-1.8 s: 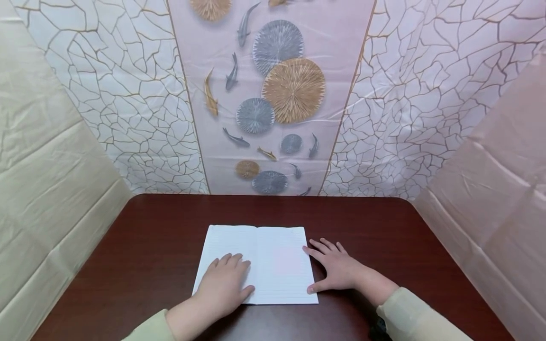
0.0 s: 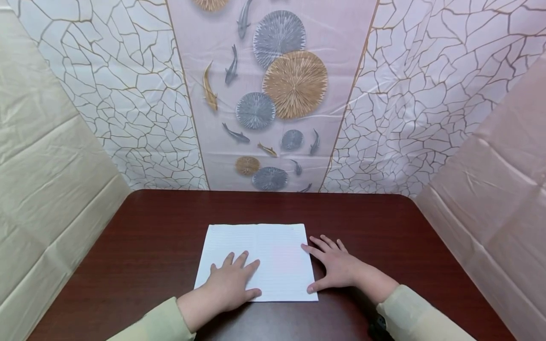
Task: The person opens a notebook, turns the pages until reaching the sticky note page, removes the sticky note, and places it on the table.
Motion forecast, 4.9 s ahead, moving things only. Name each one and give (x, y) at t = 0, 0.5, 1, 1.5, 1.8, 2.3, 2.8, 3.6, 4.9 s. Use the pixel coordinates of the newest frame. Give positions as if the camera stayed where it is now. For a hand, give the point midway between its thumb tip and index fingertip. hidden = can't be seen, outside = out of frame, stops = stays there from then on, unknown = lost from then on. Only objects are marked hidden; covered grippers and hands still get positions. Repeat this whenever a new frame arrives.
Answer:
white lined notebook page: (283, 261) (283, 261) (283, 261) (283, 262) (283, 261) (283, 260) (283, 258) (275, 249) (259, 253)
left hand: (266, 274) (265, 274) (268, 284) (274, 294) (275, 293) (275, 291) (273, 288) (272, 282) (248, 252)

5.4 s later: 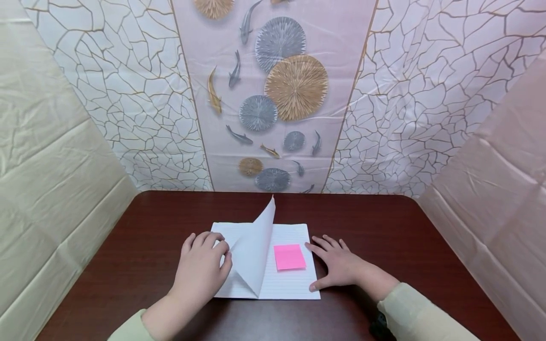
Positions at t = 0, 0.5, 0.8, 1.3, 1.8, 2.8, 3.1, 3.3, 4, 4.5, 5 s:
white lined notebook page: (252, 251) (238, 249) (235, 253) (232, 260) stops
left hand: (233, 252) (214, 267) (208, 276) (206, 292) (207, 290) (266, 266) (273, 268) (273, 268) unknown

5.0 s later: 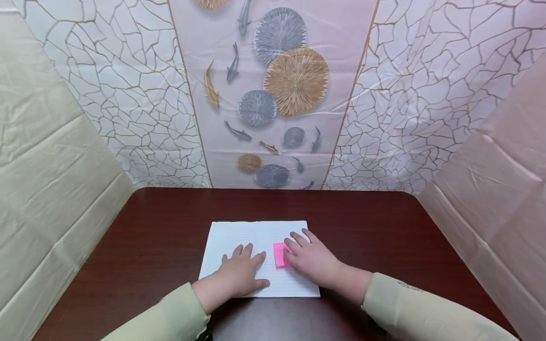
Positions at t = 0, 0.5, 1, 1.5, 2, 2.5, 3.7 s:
pink sticky note: (285, 255) (284, 250) (288, 244) (292, 237) (302, 231) (315, 222) hidden
right hand: (296, 255) (295, 251) (297, 244) (305, 238) (314, 229) (324, 222) unknown

